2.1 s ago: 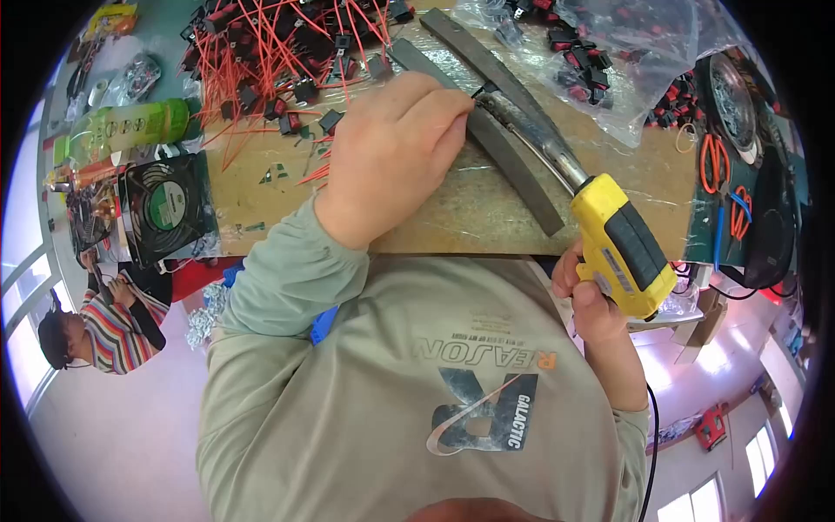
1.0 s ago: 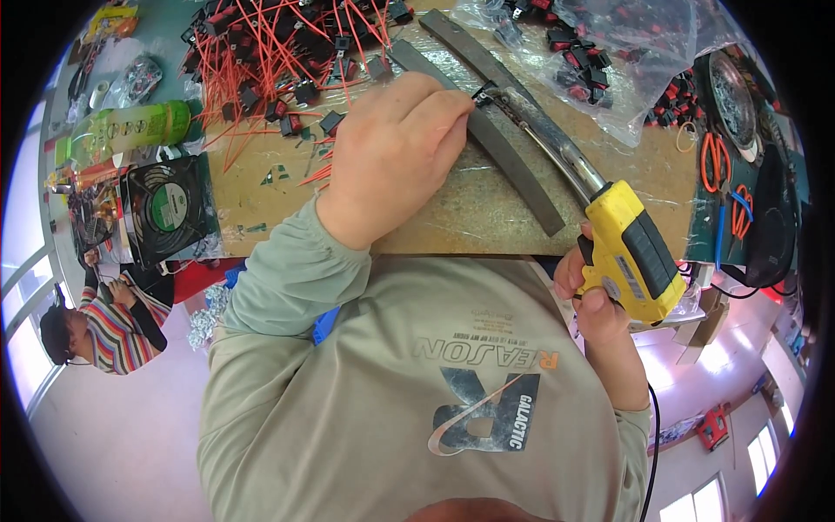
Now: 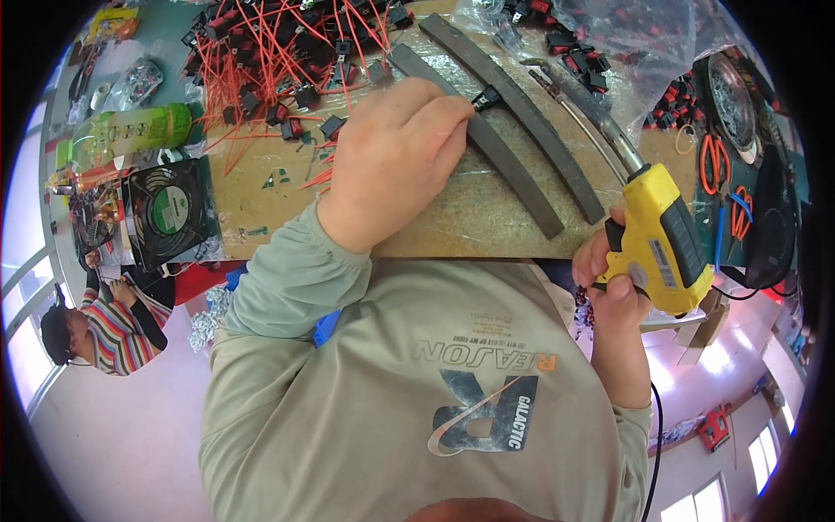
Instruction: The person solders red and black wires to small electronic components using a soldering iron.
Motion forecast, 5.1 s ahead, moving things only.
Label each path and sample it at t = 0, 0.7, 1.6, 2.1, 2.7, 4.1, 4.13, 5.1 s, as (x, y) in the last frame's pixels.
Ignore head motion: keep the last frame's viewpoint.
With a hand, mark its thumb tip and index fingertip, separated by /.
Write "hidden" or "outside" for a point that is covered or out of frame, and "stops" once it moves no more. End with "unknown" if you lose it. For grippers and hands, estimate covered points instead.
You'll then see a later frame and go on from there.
yellow soldering gun: (656, 224) (661, 214) (677, 225) (675, 226) (673, 225) (614, 245) stops
small black rocker switch: (487, 98) (452, 86) hidden hidden hidden hidden hidden hidden
small black rocker switch: hidden hidden (537, 5) (486, 101) (496, 105) stops
left hand: (457, 122)/(467, 111) (416, 100)/(421, 90) (532, 15)/outside (483, 105)/(484, 81) (471, 110)/(463, 78) (470, 130)/(469, 121) (470, 129)/(469, 121) unknown
right hand: (617, 292)/(610, 205) (625, 276)/(612, 195) (637, 282)/(628, 196) (638, 285)/(627, 196) (637, 282)/(623, 195) (578, 316)/(579, 236) (579, 315)/(579, 236) (571, 302)/(571, 249)

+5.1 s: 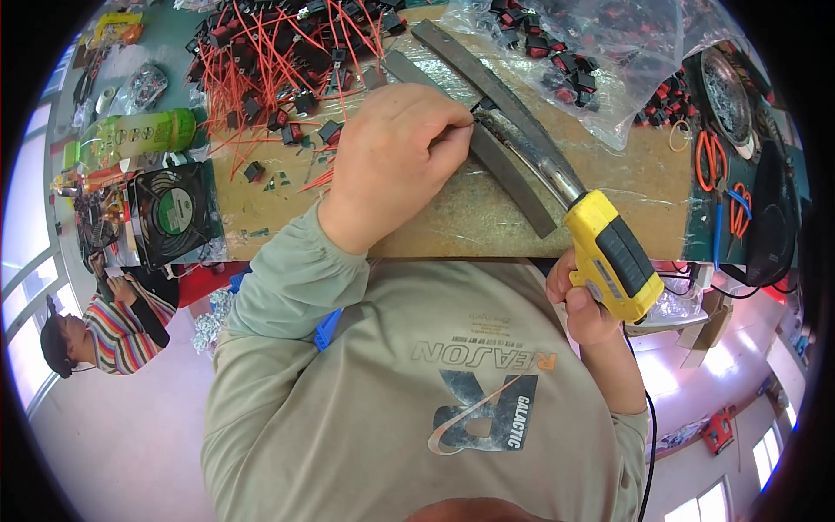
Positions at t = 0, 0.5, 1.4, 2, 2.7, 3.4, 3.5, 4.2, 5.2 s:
yellow soldering gun: (604, 241) (643, 243) (644, 227) (663, 226) (664, 229) (664, 228) (664, 227) (667, 227) (614, 258)
small black rocker switch: hidden hidden hidden hidden (499, 49) (485, 111) stops
short red wire: hidden hidden hidden hidden hidden hidden hidden (324, 174) (459, 115)
right hand: (564, 301)/(564, 248) (606, 312)/(602, 212) (612, 290)/(601, 209) (628, 290)/(613, 205) (627, 285)/(614, 203) (628, 288)/(612, 204) (628, 289)/(613, 204) (630, 288)/(615, 205) (581, 325)/(581, 232)

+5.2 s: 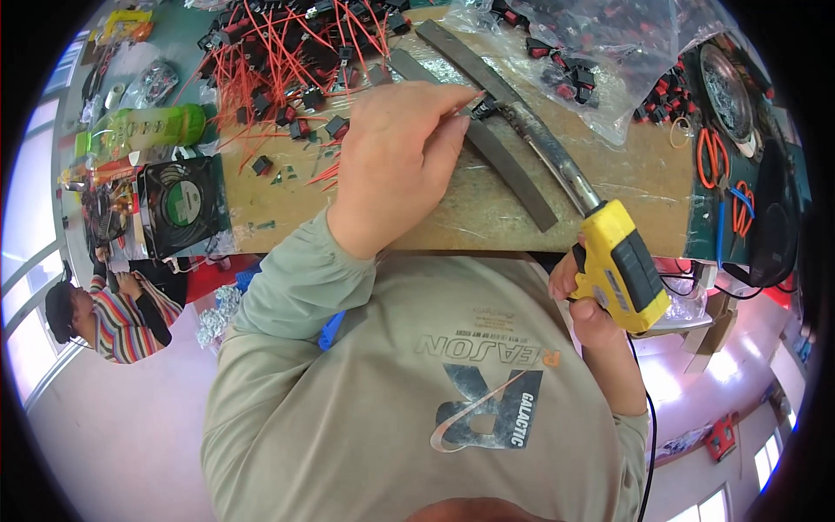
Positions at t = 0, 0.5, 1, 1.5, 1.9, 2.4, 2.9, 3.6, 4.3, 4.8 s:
yellow soldering gun: (616, 252) (610, 245) (606, 246) (605, 241) (605, 240) (658, 231) (658, 228) (661, 225) (665, 228) (680, 233)
small black rocker switch: (484, 107) (484, 107) (484, 107) (484, 107) (484, 107) (484, 107) (484, 107) (440, 83) hidden hidden
short red wire: (462, 110) (471, 115) (473, 116) (473, 117) (474, 115) (474, 116) (476, 116) (395, 113) hidden hidden
left hand: (461, 121)/(469, 109) (455, 122)/(461, 112) (457, 127)/(465, 118) (454, 124)/(464, 116) (454, 124)/(464, 117) (455, 123)/(463, 118) (457, 125)/(467, 117) (405, 99)/(411, 89) (472, 73)/(469, 52) (528, 53)/(524, 38)
right hand: (583, 318)/(583, 228) (576, 304)/(574, 226) (560, 301)/(566, 239) (564, 296)/(563, 251) (569, 295)/(571, 234) (619, 289)/(612, 209) (620, 286)/(610, 205) (626, 283)/(615, 203) (631, 284)/(617, 204) (644, 287)/(628, 204)

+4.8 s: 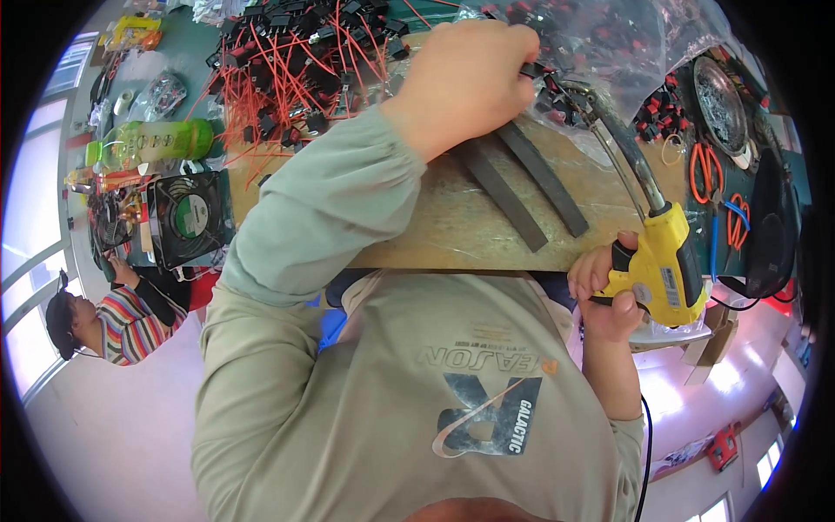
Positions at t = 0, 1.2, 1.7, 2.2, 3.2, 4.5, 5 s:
yellow soldering gun: (668, 251) (661, 251) (656, 247) (641, 249) (589, 241) (629, 240) (620, 235)
small black rocker switch: (531, 70) (471, 121) stops
short red wire: hidden hidden (436, 152) (453, 131) stops
left hand: (522, 76)/(517, 62) (454, 146)/(444, 118) (427, 153)/(420, 146) (444, 138)/(445, 129) (448, 137)/(453, 131) (447, 135)/(453, 130) unknown
right hand: (631, 305)/(618, 223) (621, 306)/(614, 221) (620, 303)/(611, 221) (599, 307)/(600, 223) (550, 299)/(555, 248) (591, 302)/(587, 222) (586, 299)/(584, 221)

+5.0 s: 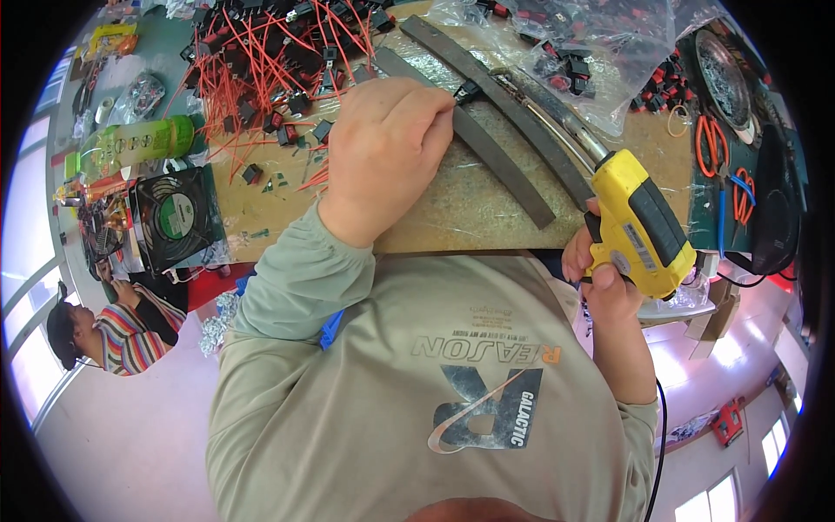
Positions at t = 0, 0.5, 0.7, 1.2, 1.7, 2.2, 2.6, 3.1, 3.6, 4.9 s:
yellow soldering gun: (631, 209) (630, 207) (630, 207) (647, 198) (654, 201) (665, 213) (661, 215) (661, 214) stops
small black rocker switch: (467, 91) (467, 91) (467, 91) (467, 91) (183, 68) hidden hidden hidden hidden hidden
small black rocker switch: hidden hidden hidden hidden hidden hidden (500, 11) (487, 9) (454, 49) (466, 93)
right hand: (600, 278)/(590, 195) (601, 276)/(591, 194) (601, 275)/(592, 195) (621, 267)/(597, 189) (629, 270)/(602, 188) (633, 277)/(612, 191) (630, 277)/(606, 191) stops

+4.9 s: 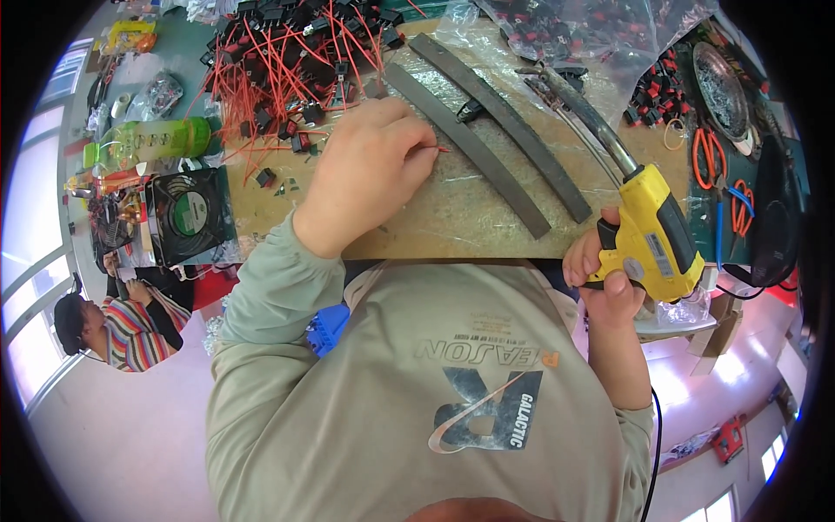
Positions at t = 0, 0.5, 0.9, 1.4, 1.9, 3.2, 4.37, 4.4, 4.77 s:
yellow soldering gun: (652, 219) (648, 217) (647, 217) (649, 216) (625, 223) (601, 226) hidden hidden (613, 230)
short red wire: hidden hidden hidden (387, 148) (451, 120) (457, 119) stops
left hand: (425, 153)/(422, 144) (417, 139)/(411, 124) (398, 134)/(392, 125) (386, 149)/(382, 144) (434, 127)/(440, 116) (444, 131)/(449, 122) stops
right hand: (619, 283)/(600, 201) (614, 278)/(597, 201) (616, 277)/(597, 200) (615, 278)/(599, 200) (595, 303)/(585, 206) (568, 289)/(568, 239) unknown

